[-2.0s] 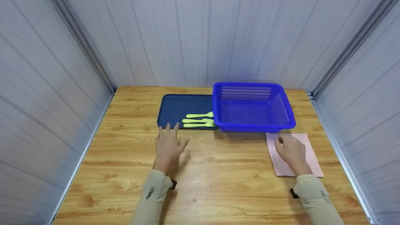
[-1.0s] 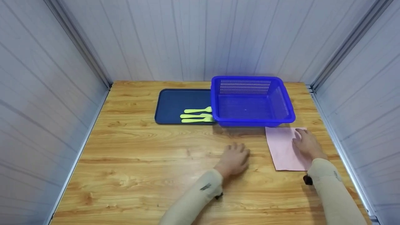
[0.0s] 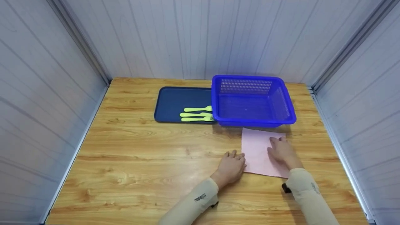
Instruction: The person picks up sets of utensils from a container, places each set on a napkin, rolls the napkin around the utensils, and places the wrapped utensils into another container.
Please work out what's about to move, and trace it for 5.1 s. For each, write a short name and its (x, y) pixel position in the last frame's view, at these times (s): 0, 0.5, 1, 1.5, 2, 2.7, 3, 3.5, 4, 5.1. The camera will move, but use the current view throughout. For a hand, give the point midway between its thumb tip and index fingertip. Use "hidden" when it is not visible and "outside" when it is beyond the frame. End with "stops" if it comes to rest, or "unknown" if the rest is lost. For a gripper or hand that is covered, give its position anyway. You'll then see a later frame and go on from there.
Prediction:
pink napkin: (266, 153) (234, 157) (218, 161) stops
yellow plastic fork: (198, 119) (198, 119) (198, 119) (198, 119) (198, 119) (198, 119) (196, 119) (197, 122) (196, 124) (208, 144)
left hand: (242, 162) (216, 165) (202, 160) (204, 161) (204, 165) (205, 166) unknown
right hand: (267, 141) (240, 148) (226, 162) (218, 161) (218, 162) (190, 124) (192, 121) (194, 121) (190, 127) (205, 145)

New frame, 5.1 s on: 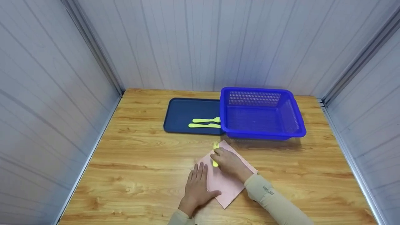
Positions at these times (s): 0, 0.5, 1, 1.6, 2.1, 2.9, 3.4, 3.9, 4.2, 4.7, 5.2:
yellow plastic fork: (216, 155) (216, 161) (217, 163) stops
right hand: (213, 157) (214, 165) (214, 166) (213, 166) (213, 168) (207, 150) (199, 129) (200, 130) (200, 132) (197, 133) (202, 136)

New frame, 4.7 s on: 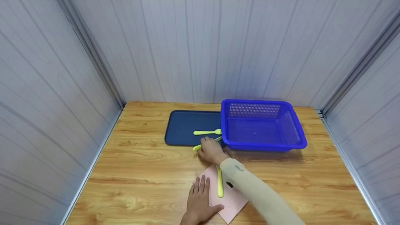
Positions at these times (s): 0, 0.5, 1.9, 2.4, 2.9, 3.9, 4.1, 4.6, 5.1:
yellow plastic knife: (208, 143) (210, 145) (226, 172) (225, 175) stops
right hand: (199, 146) (204, 149) (223, 175) (222, 180) (222, 181) (218, 172) (212, 163) (197, 136) (198, 134)

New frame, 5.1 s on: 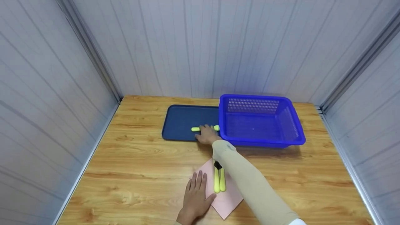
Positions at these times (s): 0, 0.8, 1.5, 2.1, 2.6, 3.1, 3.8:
yellow plastic spoon: (206, 129) (209, 131) (211, 141) (220, 154) (232, 167) (233, 170) (230, 171)
right hand: (195, 129) (199, 134) (206, 138) (215, 152) (229, 164) (228, 167) (227, 166)

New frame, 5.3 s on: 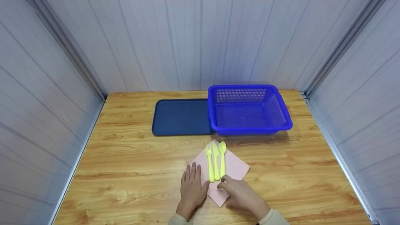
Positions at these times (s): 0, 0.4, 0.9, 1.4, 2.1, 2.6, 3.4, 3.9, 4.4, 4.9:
pink napkin: (217, 172) (217, 171) (218, 169) (216, 168) (216, 167) (216, 167) (211, 167) (209, 164) stops
left hand: (202, 171) (201, 171) (202, 171) (222, 185) (222, 183) (222, 183) (222, 184) (221, 184) (214, 181) (212, 178)
right hand: (221, 194) (224, 184) (224, 173) (223, 171) (233, 160) (233, 170) (222, 174) (217, 168) (213, 171) (213, 170)

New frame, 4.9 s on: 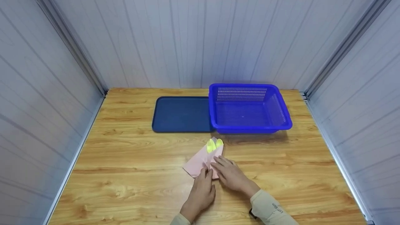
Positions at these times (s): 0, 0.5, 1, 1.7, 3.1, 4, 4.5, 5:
pink napkin: (208, 161) (207, 161) (207, 160) (206, 161) (212, 159) (214, 155) stops
left hand: (211, 175) (209, 177) (209, 174) (209, 175) (210, 163) (221, 164) (218, 162) (215, 159)
right hand: (212, 167) (210, 163) (211, 153) (205, 160) (208, 159) unknown

